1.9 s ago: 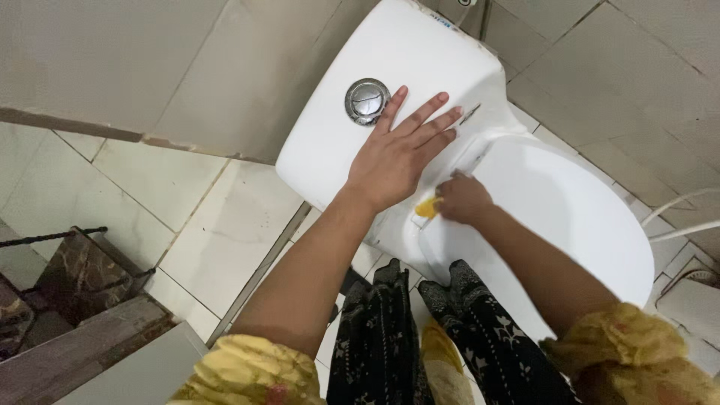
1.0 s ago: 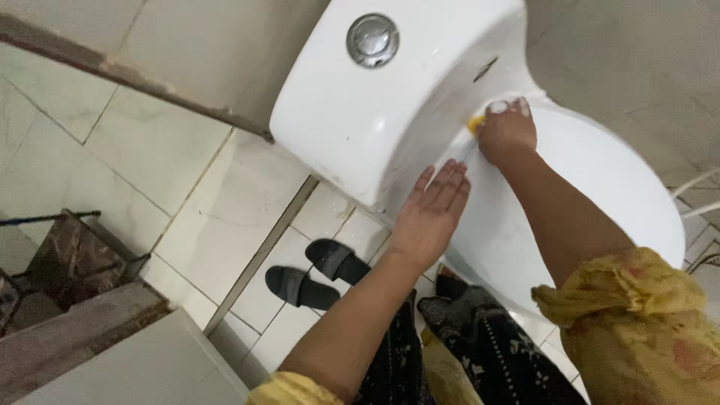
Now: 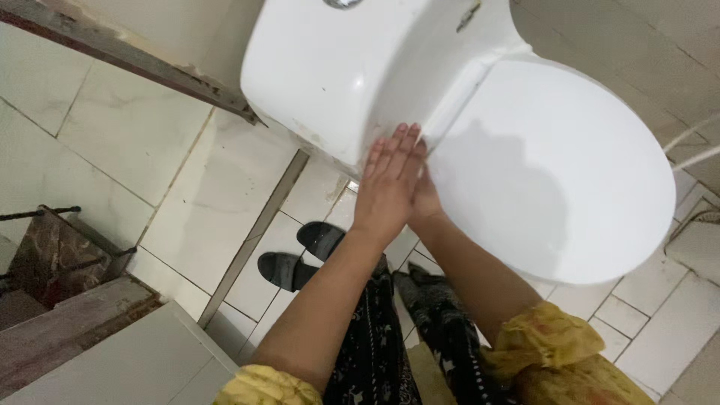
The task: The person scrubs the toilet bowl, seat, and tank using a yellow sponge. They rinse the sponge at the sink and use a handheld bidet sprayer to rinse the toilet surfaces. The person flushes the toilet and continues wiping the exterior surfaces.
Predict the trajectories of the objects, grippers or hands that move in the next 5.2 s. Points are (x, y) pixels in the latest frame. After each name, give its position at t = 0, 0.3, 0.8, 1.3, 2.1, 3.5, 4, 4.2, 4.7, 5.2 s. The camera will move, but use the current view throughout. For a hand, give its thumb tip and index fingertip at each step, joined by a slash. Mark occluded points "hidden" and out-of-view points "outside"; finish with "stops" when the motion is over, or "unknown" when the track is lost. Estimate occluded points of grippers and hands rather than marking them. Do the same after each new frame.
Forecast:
yellow sponge: (484, 100) (505, 115) (548, 145) (610, 203) (626, 126) (548, 152) (546, 52) (575, 64) (506, 54) (516, 49)
left hand: (405, 171)/(423, 140) (413, 200)/(426, 161) (452, 200)/(474, 158) (465, 206)/(455, 149) (473, 217)/(468, 148) (459, 189)/(466, 142) (465, 184)/(477, 128) (463, 186)/(472, 127) (475, 188)/(487, 128) (469, 182)/(487, 127)
right hand: (392, 184)/(389, 150) (421, 228)/(416, 216) (524, 159)/(524, 127) (574, 226)/(594, 193) (571, 148)/(603, 121) (517, 189)/(533, 151) (531, 80)/(541, 58) (566, 91)/(572, 72) (511, 71)/(503, 59) (527, 57)/(517, 48)

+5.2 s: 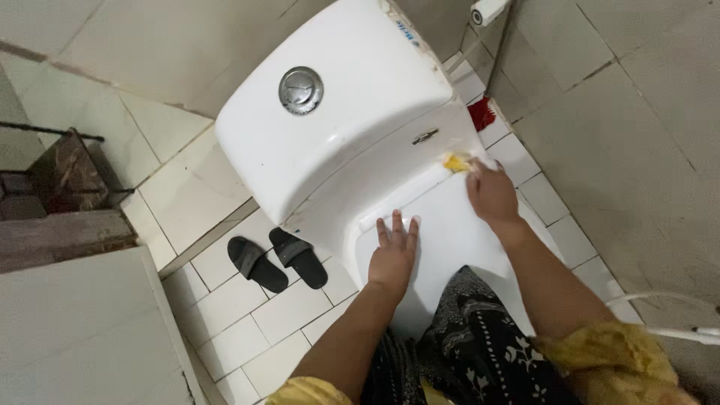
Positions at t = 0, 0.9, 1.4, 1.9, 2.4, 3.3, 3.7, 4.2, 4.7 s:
yellow sponge: (457, 163) (584, 325) outside outside outside hidden hidden hidden hidden
white handheld bidet sprayer: hidden outside outside outside outside outside outside (491, 394) (379, 318)
left hand: (383, 260)/(413, 218) (452, 324)/(473, 271) outside outside outside outside outside outside/(442, 346) (314, 202)/(313, 173)
right hand: (469, 171)/(467, 158) (592, 332)/(594, 307) outside outside outside (443, 265)/(418, 232) (400, 354)/(363, 315) outside/(476, 393) (380, 335)/(396, 323)

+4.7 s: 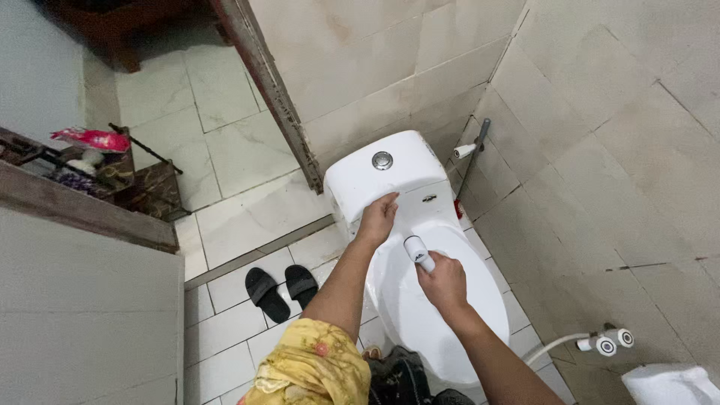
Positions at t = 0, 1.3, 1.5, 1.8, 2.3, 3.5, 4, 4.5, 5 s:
white handheld bidet sprayer: (421, 255) (459, 238) (455, 258) (455, 308) (467, 403) outside outside outside outside
white toilet lid: (436, 304) (436, 304) (436, 304) (436, 304) (436, 304) (436, 304) (456, 316) (480, 303) (425, 206)
left hand: (395, 206)/(396, 196) (402, 206)/(412, 184) (408, 221)/(417, 199) (415, 253)/(424, 231) (401, 309)/(398, 286) (464, 383)/(475, 344) (479, 392)/(503, 376) (509, 341)/(525, 327) (413, 265)/(409, 227)
right hand: (420, 263)/(427, 262) (450, 242)/(455, 253) (450, 261)/(458, 267) (451, 314)/(455, 314) outside/(462, 397) outside outside outside outside

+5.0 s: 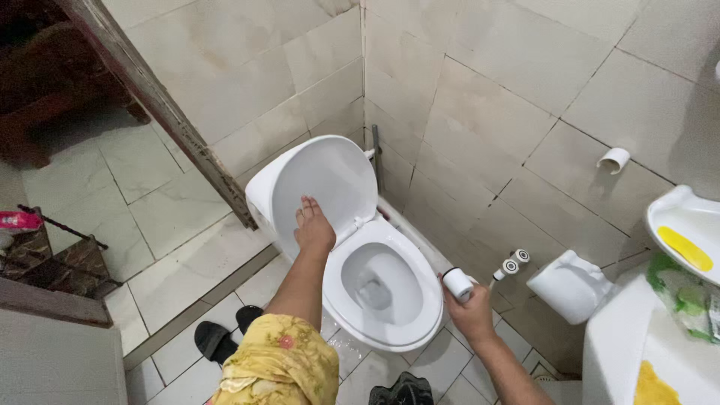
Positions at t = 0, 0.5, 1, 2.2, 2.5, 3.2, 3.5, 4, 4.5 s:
white handheld bidet sprayer: (460, 287) (443, 271) (431, 291) (435, 351) (454, 362) (545, 369) (553, 368) (514, 356) (456, 352)
white toilet lid: (325, 188) (334, 196) (344, 201) stops
left hand: (319, 225)/(309, 198) (319, 221)/(317, 193) (341, 245)/(349, 216) (396, 319)/(407, 301) (416, 335)/(427, 321) (467, 337)/(478, 320) (466, 334)/(476, 315) (428, 316)/(423, 290) (381, 300)/(383, 270)
right hand: (441, 284)/(444, 285) (430, 279)/(438, 279) (416, 300)/(425, 306) (432, 362)/(442, 366) (457, 379)/(472, 382) (539, 378)/(546, 391) (544, 375)/(549, 386) (506, 365)/(511, 370) (453, 365)/(457, 366)

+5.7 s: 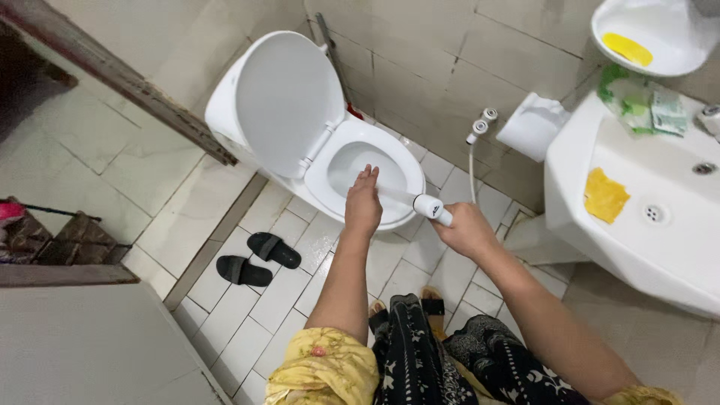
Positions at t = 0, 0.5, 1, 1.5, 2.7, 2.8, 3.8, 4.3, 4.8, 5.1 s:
white handheld bidet sprayer: (433, 209) (425, 174) (505, 119) (550, 34) (533, 30) stops
left hand: (372, 190)/(377, 168) (337, 177)/(339, 154) (414, 123)/(420, 92) (488, 61)/(495, 35) (385, 98)/(399, 69) (374, 99)/(386, 73) (216, 126)/(230, 107) (224, 126)/(236, 111) stops
right hand: (431, 220)/(440, 224) (416, 184)/(425, 190) (481, 117)/(482, 140) (526, 41)/(522, 54) (444, 88)/(478, 78) (429, 96)/(463, 81) (280, 113)/(303, 96) (295, 146)/(323, 134) (294, 156)/(320, 141) (278, 150)/(300, 129)

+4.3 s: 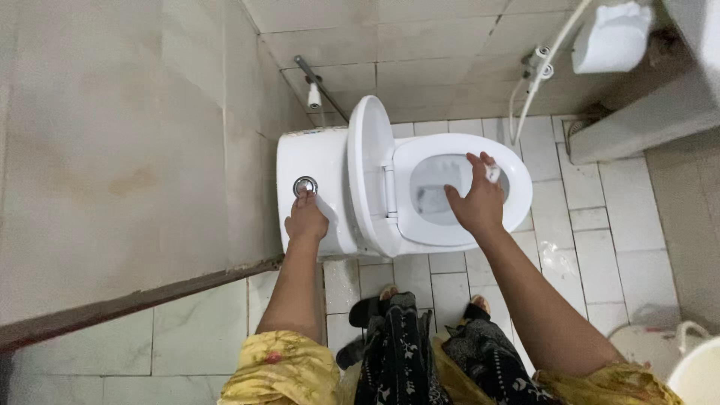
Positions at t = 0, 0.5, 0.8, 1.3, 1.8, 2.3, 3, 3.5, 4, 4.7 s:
left hand: (315, 215)/(308, 189) (316, 215)/(307, 189) (315, 216)/(306, 189) (308, 216)/(302, 190) (305, 217)/(299, 191) (305, 211)/(299, 187) (302, 209)/(296, 183) (365, 145)/(373, 81) (696, 141)/outside outside
right hand: (447, 190)/(470, 157) (452, 200)/(474, 168) (427, 205)/(442, 169) (385, 212)/(384, 166) (368, 215)/(365, 171) (372, 214)/(372, 170) (391, 215)/(395, 170) (460, 189)/(480, 139) (680, 176)/outside outside

